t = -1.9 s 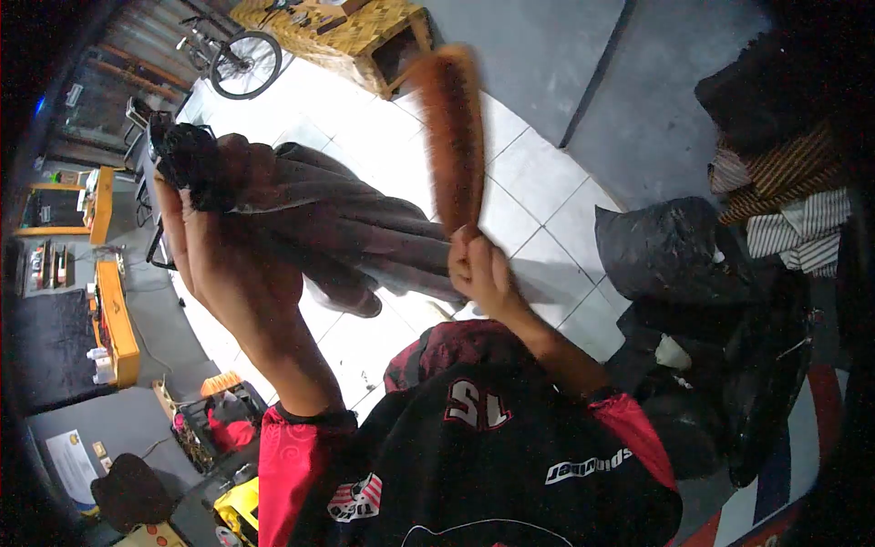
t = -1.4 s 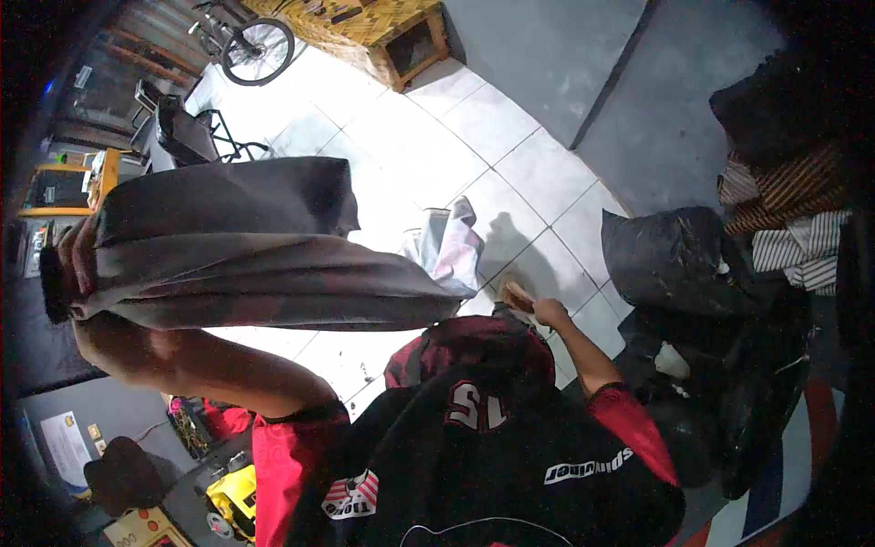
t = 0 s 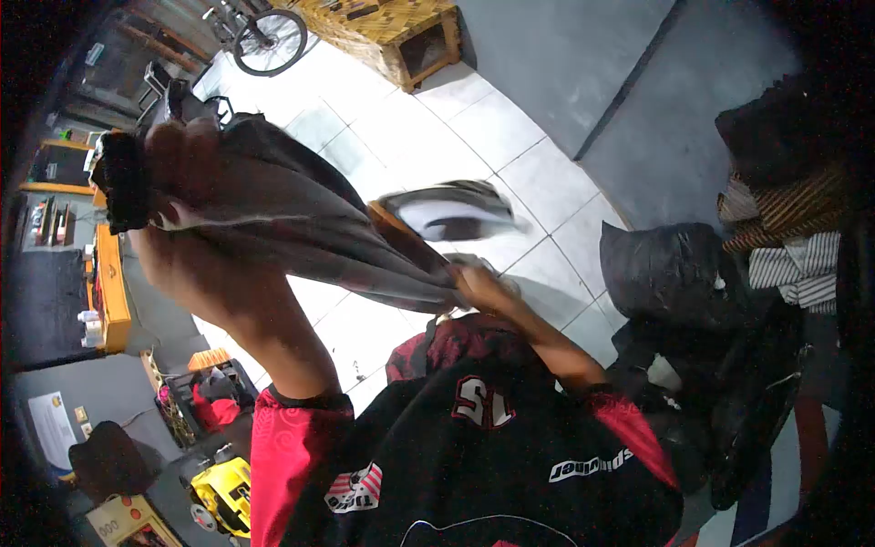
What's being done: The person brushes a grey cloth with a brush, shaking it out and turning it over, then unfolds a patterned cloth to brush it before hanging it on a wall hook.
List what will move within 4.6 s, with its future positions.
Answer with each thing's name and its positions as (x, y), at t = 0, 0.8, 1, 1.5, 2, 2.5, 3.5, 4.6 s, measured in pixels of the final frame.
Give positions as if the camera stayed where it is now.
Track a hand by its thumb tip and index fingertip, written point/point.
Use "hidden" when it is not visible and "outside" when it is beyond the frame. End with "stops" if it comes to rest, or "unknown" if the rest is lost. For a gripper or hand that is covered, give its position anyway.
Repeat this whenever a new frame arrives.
wooden hand brush: (410, 243) (466, 152) (442, 167) (491, 146) (499, 238) (531, 193) (525, 265) (508, 294)
grey patterned barber cape: (294, 212) (427, 235) (419, 262) (450, 281) (458, 283) (429, 184) (434, 258) (460, 338)
left hand: (135, 176)/(168, 136) (427, 244)/(418, 253) (380, 241)/(385, 245) (391, 274)/(384, 262) (377, 267)/(376, 261) (364, 286)/(362, 280) (366, 327)/(380, 307) (407, 345)/(410, 344)
right hand: (457, 280)/(452, 272) (427, 272)/(442, 240) (458, 271)/(466, 258) (511, 250)/(520, 237) (546, 262)/(545, 254) (576, 261)/(577, 247) (577, 315)/(567, 299) (526, 325)/(533, 326)

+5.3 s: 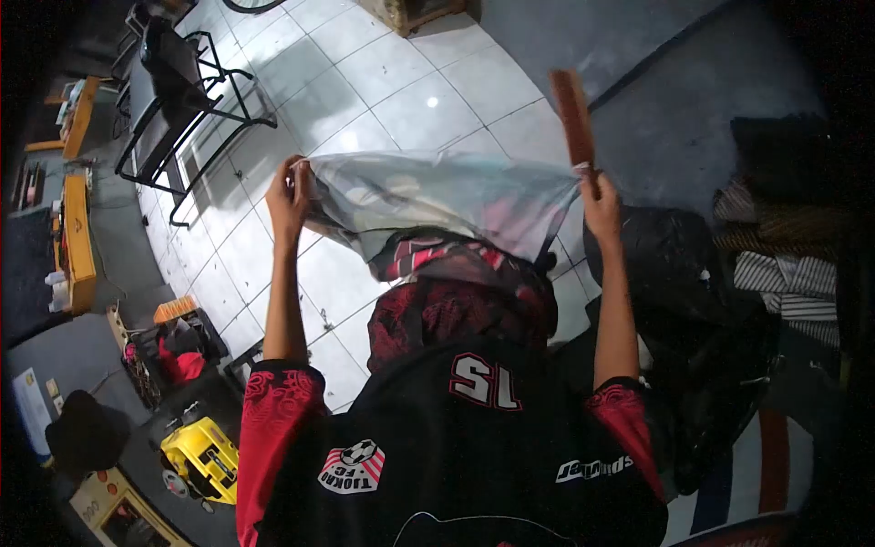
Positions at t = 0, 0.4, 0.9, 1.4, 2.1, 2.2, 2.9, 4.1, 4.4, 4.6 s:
wooden hand brush: (574, 123) (612, 130) (500, 253) (643, 173) (603, 79) (666, 76) (577, 229) (456, 152) (475, 152) (473, 159)
grey patterned barber cape: (440, 208) (454, 192) (442, 202) (466, 231) (428, 164) (424, 148) (423, 250) (505, 208) (510, 203) (517, 178)
left hand: (310, 168)/(305, 164) (315, 182)/(311, 154) (329, 242)/(335, 225) (337, 240)/(344, 220) (250, 116)/(247, 110) (224, 113)/(215, 107) (305, 267)/(308, 251) (456, 207)/(476, 219) (473, 199)/(480, 199) (470, 145)/(481, 141)
right hand: (583, 184)/(586, 183) (627, 194)/(626, 192) (536, 291)/(545, 295) (609, 223)/(608, 239) (626, 153)/(628, 146) (647, 149)/(651, 139) (584, 288)/(590, 277) (481, 233)/(489, 228) (486, 243)/(492, 236) (487, 235)/(491, 224)

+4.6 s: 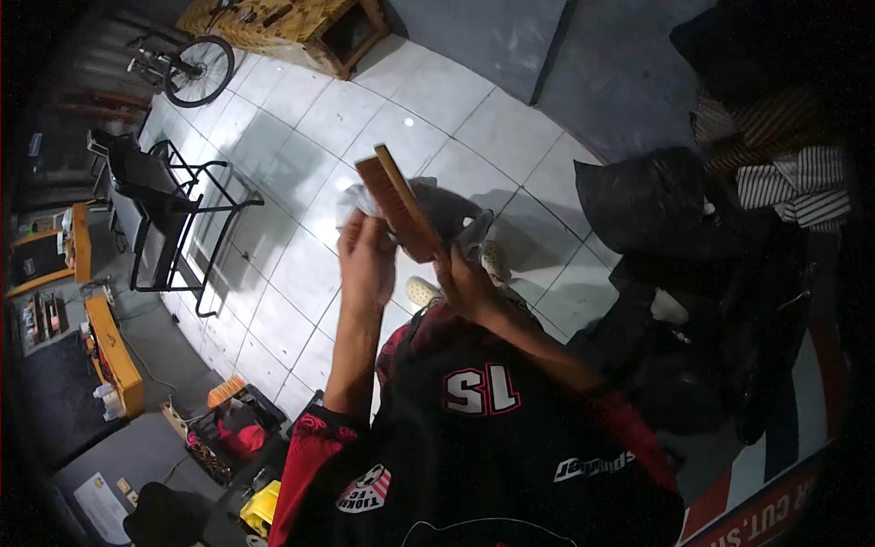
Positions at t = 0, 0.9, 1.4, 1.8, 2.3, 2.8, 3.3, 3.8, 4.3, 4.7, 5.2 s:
wooden hand brush: (402, 205) (385, 186) (448, 138) (442, 225) (467, 126) (519, 270) (397, 175) (521, 225) (409, 209) (505, 221) (420, 211)
grey patterned barber cape: (440, 212) (348, 178) (383, 231) (354, 235) (389, 208) (274, 221) (364, 190) (323, 220) (368, 208) (360, 192) (317, 195)
left hand: (373, 210)/(384, 199) (293, 185)/(273, 145) (286, 205)/(289, 182) (277, 196)/(263, 166) (338, 170)/(350, 163) (141, 242)/(176, 206) (276, 196)/(318, 168) (181, 228)/(203, 176) (259, 188)/(287, 160) (206, 204)/(217, 173) (154, 245)/(168, 195)
right hand: (439, 271)/(441, 258) (437, 255)/(437, 236) (485, 223)/(481, 223) (480, 263)/(481, 251) (476, 220)/(468, 230) (521, 282)/(522, 277) (440, 257)/(434, 240) (530, 257)/(531, 249) (460, 252)/(451, 240) (515, 256)/(519, 255) (466, 263)/(457, 242)

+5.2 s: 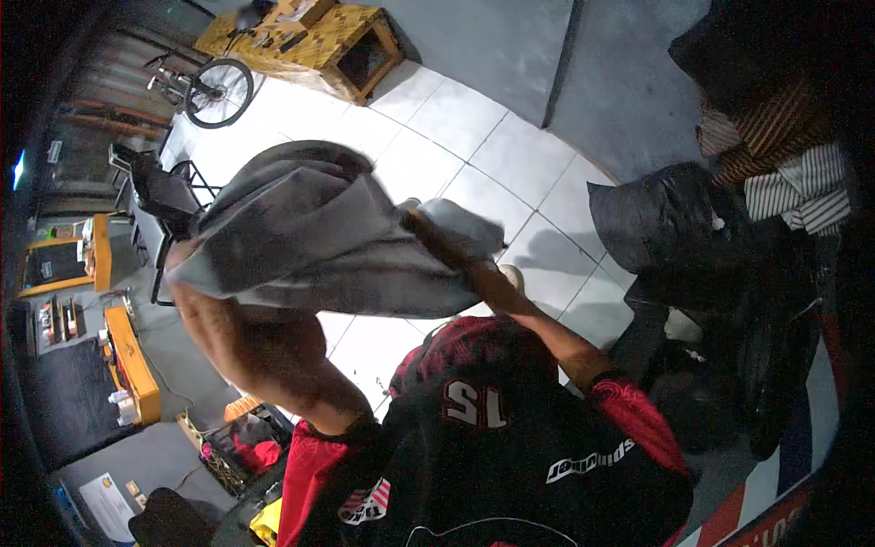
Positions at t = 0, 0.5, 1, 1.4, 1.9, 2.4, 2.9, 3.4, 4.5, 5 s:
wooden hand brush: (435, 239) (478, 188) (507, 296) (450, 209) (513, 293) (372, 242) (509, 254) (403, 278) (518, 280) (385, 246)
grey patterned barber cape: (328, 239) (384, 252) (329, 268) (447, 286) (381, 273) (367, 299) (346, 305) (324, 303) (355, 330) (384, 313)
left hand: (192, 277)/(201, 235) (231, 262)/(262, 242) (173, 306)/(172, 255) (408, 275)/(405, 249) (295, 260)/(301, 249) (243, 262)/(241, 247) (190, 308)/(204, 311) (193, 337)/(189, 316) (166, 346)/(199, 371) (272, 312)/(273, 325)
right hand: (478, 289)/(470, 269) (511, 245)/(507, 262) (521, 300)/(531, 306) (504, 251)/(500, 270) (525, 298)/(537, 300) (444, 290)/(444, 273) (521, 281)/(526, 280) (461, 299)/(459, 293) (529, 292)/(534, 292) (457, 271)/(451, 282)

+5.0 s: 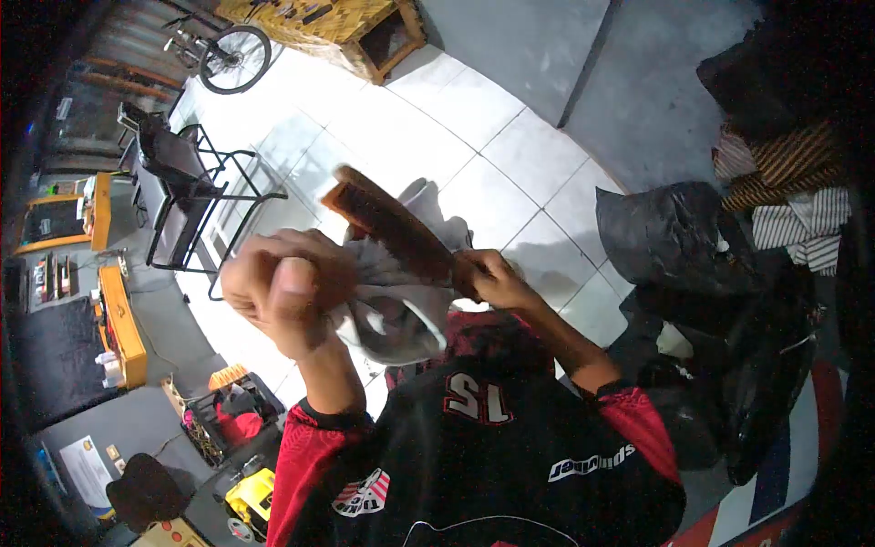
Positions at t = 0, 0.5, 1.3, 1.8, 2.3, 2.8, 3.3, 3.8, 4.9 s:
wooden hand brush: (394, 226) (508, 245) (491, 244) (480, 300) (441, 303) (531, 274) (414, 379) (516, 265) (416, 281)
grey patterned barber cape: (396, 294) (379, 299) (390, 315) (419, 360) (450, 342) (414, 379) (429, 362) (381, 384) (353, 370)
left hand: (276, 281)/(275, 296) (241, 340)/(235, 355) (318, 421)/(278, 404) (376, 513)/(396, 505) (465, 504)/(439, 481) outside (357, 546)/(363, 543) outside/(267, 536) (295, 541)/(267, 508)
right hand: (465, 260)/(457, 270) (531, 266)/(537, 272) (520, 266)/(529, 275) (518, 294)/(529, 293) (505, 275)/(508, 283) (539, 276)/(554, 269) (460, 314)/(477, 314) (522, 267)/(532, 264) (473, 270)/(474, 280)

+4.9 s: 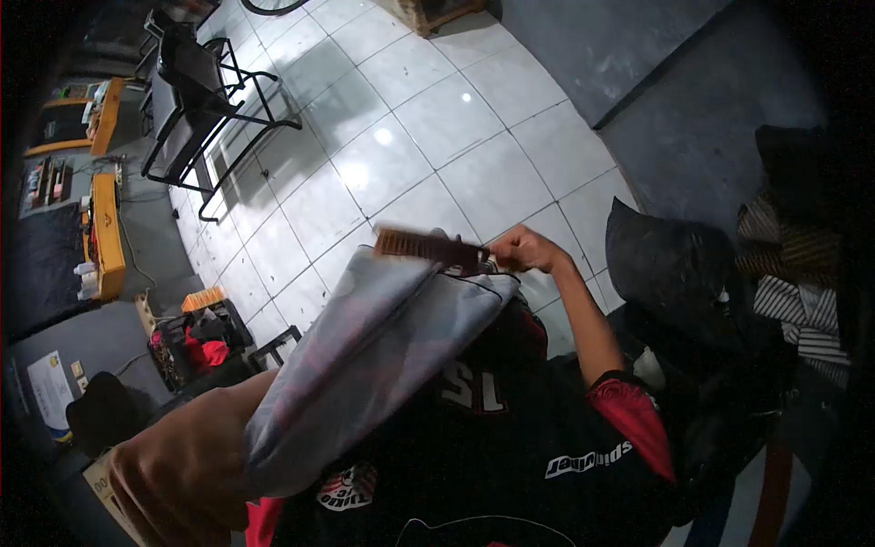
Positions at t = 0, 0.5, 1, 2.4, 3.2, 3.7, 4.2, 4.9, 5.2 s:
wooden hand brush: (431, 249) (493, 275) (396, 265) (481, 210) (494, 234) (489, 210) (481, 174) (507, 246) (442, 154)
grey patterned barber cape: (369, 356) (335, 405) (365, 356) (322, 326) (301, 290) (317, 277) (410, 264) (318, 246) (398, 265)
left hand: outside/(252, 506) outside/(192, 506) (292, 485)/(258, 453) (106, 280)/(139, 311) (61, 270)/(108, 276) (206, 308)/(80, 317) (345, 229)/(328, 181) (194, 213)/(160, 161) (394, 267)/(382, 170)
right hand: (494, 253)/(490, 263) (510, 270)/(522, 275) (457, 288)/(448, 278) (504, 240)/(507, 253) (509, 255)/(513, 251) (471, 271)/(467, 257) (507, 236)/(503, 254) (519, 264)/(529, 274) (498, 235)/(499, 261)

